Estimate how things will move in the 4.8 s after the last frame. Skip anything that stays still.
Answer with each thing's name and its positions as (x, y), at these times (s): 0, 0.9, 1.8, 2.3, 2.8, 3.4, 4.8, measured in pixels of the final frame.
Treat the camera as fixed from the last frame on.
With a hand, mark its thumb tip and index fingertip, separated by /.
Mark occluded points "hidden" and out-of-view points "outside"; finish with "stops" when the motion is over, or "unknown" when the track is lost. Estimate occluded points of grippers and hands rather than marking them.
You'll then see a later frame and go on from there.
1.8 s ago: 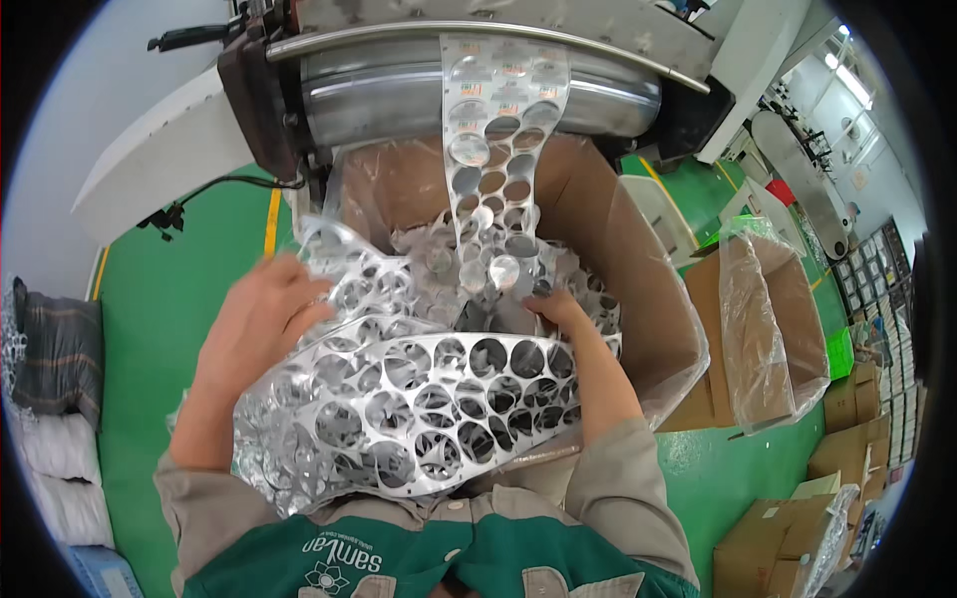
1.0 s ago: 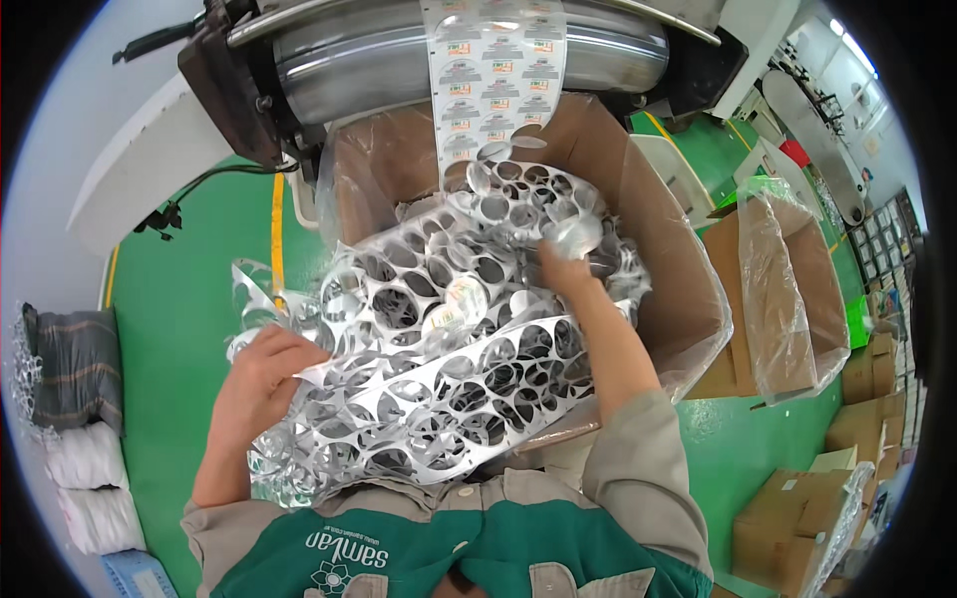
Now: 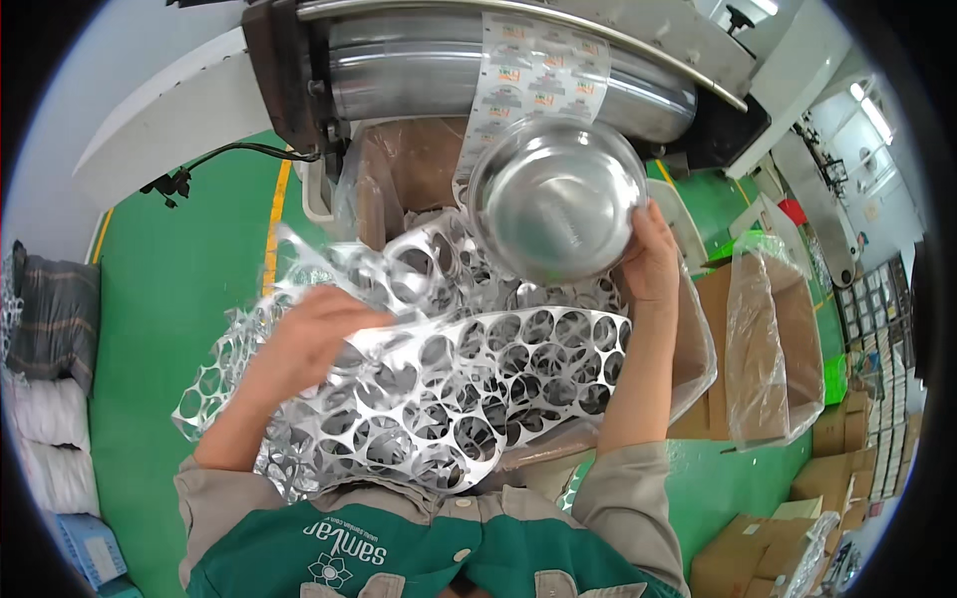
stainless steel bowl: (556, 199) (519, 299) (531, 256) (537, 285) (507, 273) (501, 301) (539, 313)
perforated silver foil scrap web: (404, 374) (395, 366) (357, 360) (424, 371) (440, 379) (400, 373) (361, 358)
left hand: (338, 340)/(384, 320) (305, 332)/(317, 322) (214, 285)/(209, 260) (441, 319)/(437, 270) (370, 397)/(416, 384) (350, 368)/(360, 362) (63, 347)/(67, 323)
right hand: (638, 209)/(617, 197) (541, 284)/(567, 264) (581, 246)/(572, 226) (550, 278)/(573, 266) (523, 277)/(540, 252) (513, 282)/(525, 272) (558, 310)/(574, 285)

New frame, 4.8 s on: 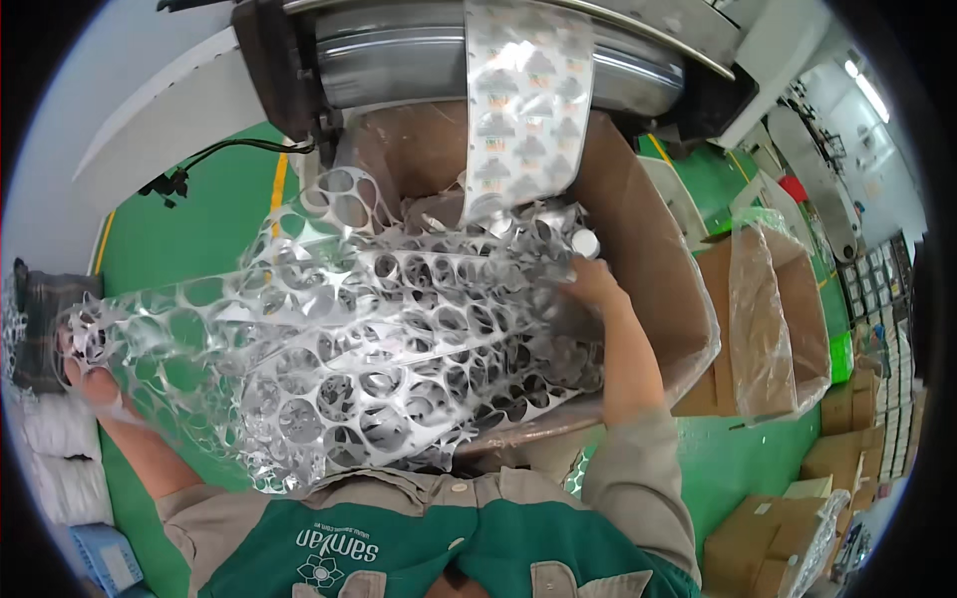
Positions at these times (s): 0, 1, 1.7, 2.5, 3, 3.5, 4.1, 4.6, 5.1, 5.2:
stainless steel bowl: (541, 292) (563, 189) (531, 185) (536, 218) (525, 287) (544, 292) (554, 299) (588, 258) (579, 314) (574, 320)
perforated silver foil scrap web: (366, 344) (433, 350) (396, 340) (399, 350) (407, 352) (381, 346) (393, 378) (373, 369) (344, 375) (326, 377)
left hand: (72, 349)/(75, 326) (393, 320)/(436, 279) (234, 287)/(257, 259) (355, 292)/(372, 252) (346, 358)/(380, 323) (401, 395)/(403, 380) (287, 375)/(298, 356) (452, 395)/(485, 322) (376, 250)/(394, 233) (323, 211)/(350, 198)
right hand: (560, 288)/(576, 262) (609, 199)/(610, 191) (630, 201)/(598, 179) (582, 215)/(582, 198) (549, 290)/(560, 271) (551, 279)/(578, 261) (557, 272)/(576, 248) (603, 246)/(612, 229) (570, 296)/(581, 270) (570, 296)/(581, 272)

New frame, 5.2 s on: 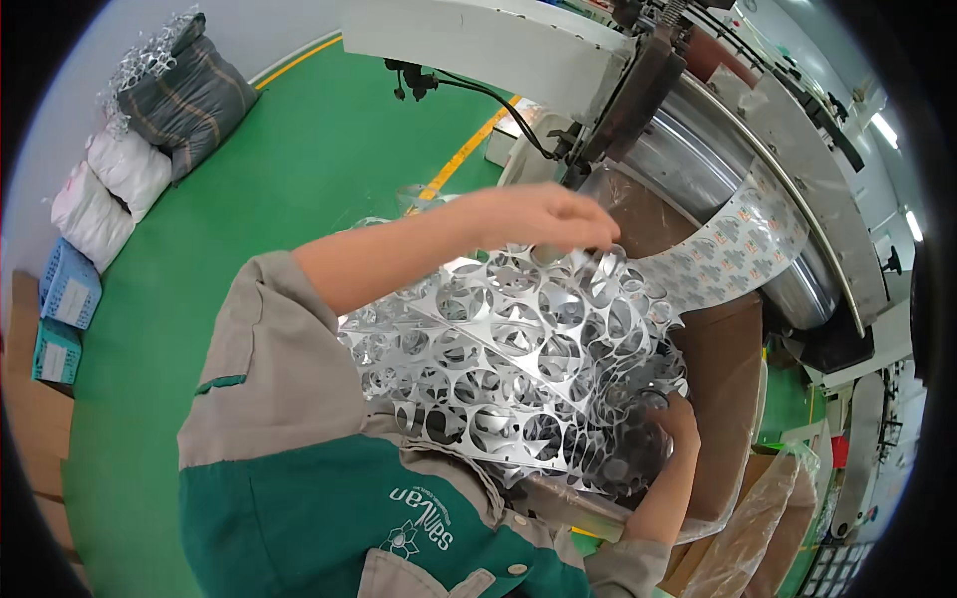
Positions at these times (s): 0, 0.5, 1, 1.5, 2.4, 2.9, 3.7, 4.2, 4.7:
stainless steel bowl: (636, 437) (731, 326) (669, 376) (655, 375) (605, 463) (656, 468) (604, 442) (680, 461) (622, 408)
perforated silver foil scrap web: (486, 351) (452, 335) (441, 344) (404, 320) (567, 320) (580, 336) (602, 330) (520, 342) (463, 354)
left hand: (602, 237)/(607, 238) (392, 255)/(399, 256) (417, 350)/(421, 327) (342, 295)/(348, 289) (606, 326)/(612, 302) (624, 317)/(616, 315) (633, 323)/(631, 333) (423, 146)/(440, 159) (299, 207)/(291, 207)
right hand: (648, 417)/(666, 405) (754, 365)/(737, 341) (679, 373)/(686, 371) (680, 374)/(679, 376) (626, 405)/(642, 385) (688, 397)/(685, 411) (625, 367)/(633, 384) (702, 428)/(715, 422) (656, 392)/(663, 396)

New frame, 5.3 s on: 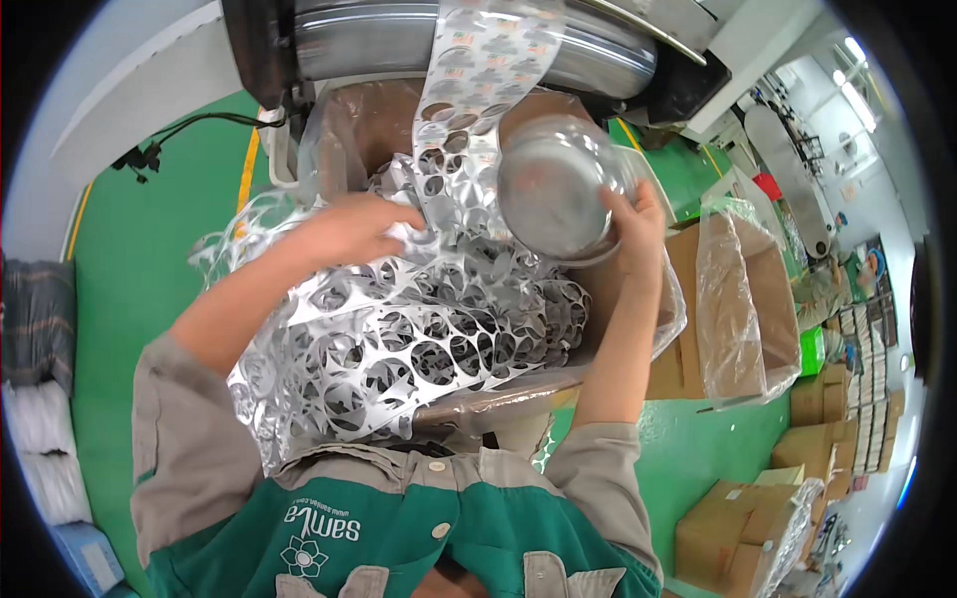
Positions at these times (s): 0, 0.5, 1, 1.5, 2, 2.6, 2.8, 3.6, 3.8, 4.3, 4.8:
stainless steel bowl: (564, 190) (535, 252) (496, 245) (534, 178) (526, 263) (528, 229) (500, 154) (503, 279) (533, 220) (514, 245) (518, 174)
perforated silver foil scrap web: (381, 329) (351, 321) (325, 332) (375, 328) (371, 332) (377, 329) (395, 331) (342, 309) (365, 310) (314, 321) (376, 324)
left hand: (398, 254)/(415, 224) (252, 230)/(276, 205) (91, 288)/(95, 261) (385, 266)/(409, 224) (372, 265)/(375, 211) (359, 266)/(404, 248) (312, 277)/(369, 261) (224, 177)/(234, 135) (231, 192)/(246, 159) (72, 255)/(81, 249) (359, 274)/(377, 230)
right hand: (604, 190)/(608, 191) (531, 236)/(548, 212) (519, 226)/(527, 217) (595, 186)/(594, 169) (521, 243)/(533, 223) (531, 218)/(548, 201) (597, 163)/(581, 151) (519, 254)/(532, 236) (549, 211)/(559, 200) (530, 220)/(544, 224) (591, 179)/(581, 166)

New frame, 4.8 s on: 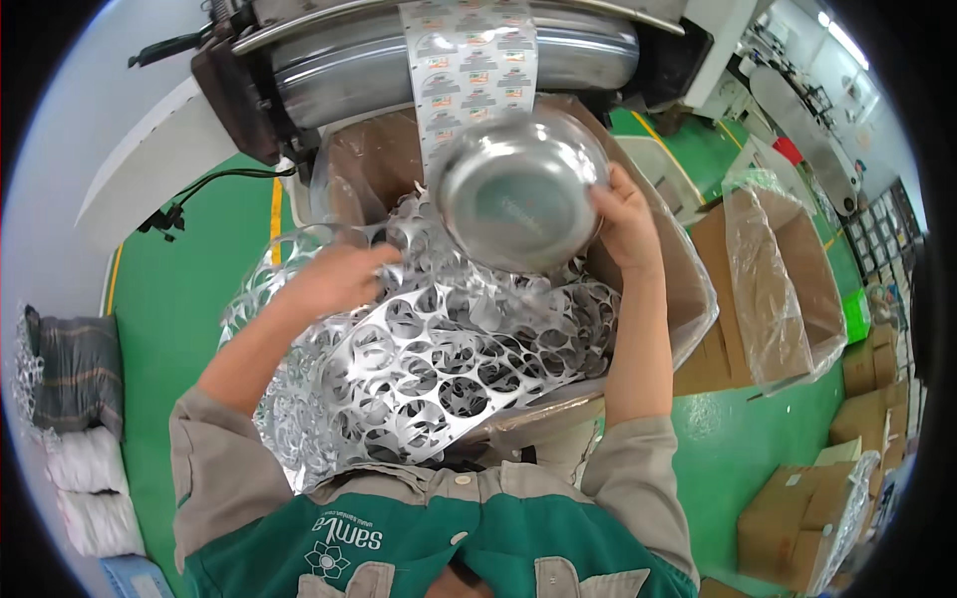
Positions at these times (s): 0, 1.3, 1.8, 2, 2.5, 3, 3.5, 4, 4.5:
stainless steel bowl: (520, 188) (494, 175) (546, 158) (626, 152) (531, 271) (499, 248) (508, 198) (488, 162) (499, 194)
perforated silver foil scrap web: (404, 351) (409, 352) (419, 355) (412, 337) (394, 318) (420, 342) (411, 321) (414, 357) (409, 357)
left hand: (382, 306)/(396, 261) (344, 285)/(347, 274) (392, 327)/(411, 278) (304, 233)/(324, 171) (286, 210)/(309, 194) (250, 345)/(291, 335) (261, 300)/(297, 294) (294, 376)/(308, 361) (235, 412)/(261, 415)
right hand: (593, 182)/(582, 170) (588, 167)/(561, 160) (628, 164)/(615, 149) (707, 194)/(684, 162) (538, 254)/(539, 233) (529, 251)/(537, 234) (554, 197)/(547, 203) (565, 158)/(531, 157) (551, 174)/(540, 173)

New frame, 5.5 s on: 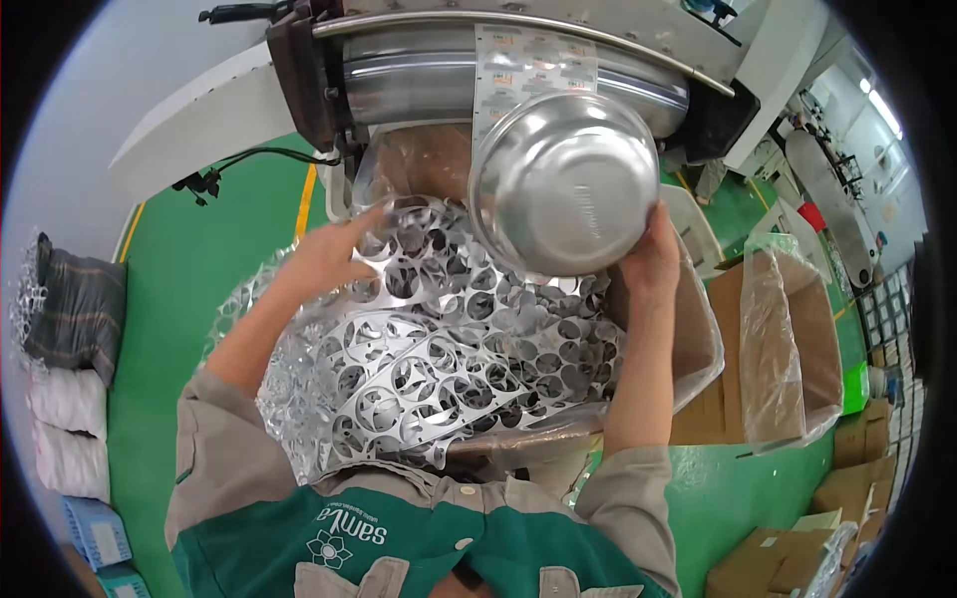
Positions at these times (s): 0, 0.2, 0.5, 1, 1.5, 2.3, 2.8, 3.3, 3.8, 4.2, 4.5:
stainless steel bowl: (564, 184) (505, 285) (561, 293) (538, 293) (522, 287) (493, 278) (503, 228) (557, 249) (558, 291) (486, 285) (524, 296)
perforated silver foil scrap web: (404, 344) (384, 350) (389, 343) (372, 344) (394, 364) (402, 354) (400, 347) (380, 330) (393, 348) (350, 337) (338, 342)
left hand: (368, 276)/(385, 214) (342, 256)/(365, 220) (370, 267)/(360, 208) (398, 374)/(418, 367) (387, 436)/(402, 430) (306, 240)/(351, 209) (272, 200)/(296, 172) (245, 220)/(254, 226) (250, 248)/(257, 261) (75, 278)/(85, 241) (101, 308)/(97, 288)
right hand: (640, 206)/(622, 193) (548, 260)/(557, 256) (584, 270)/(586, 257) (566, 279)/(579, 264) (558, 273)/(574, 266) (553, 255)/(561, 253) (577, 225)/(551, 221) (594, 240)/(596, 229) (550, 266)/(573, 252) (541, 265)/(542, 248) (557, 306)/(576, 282)

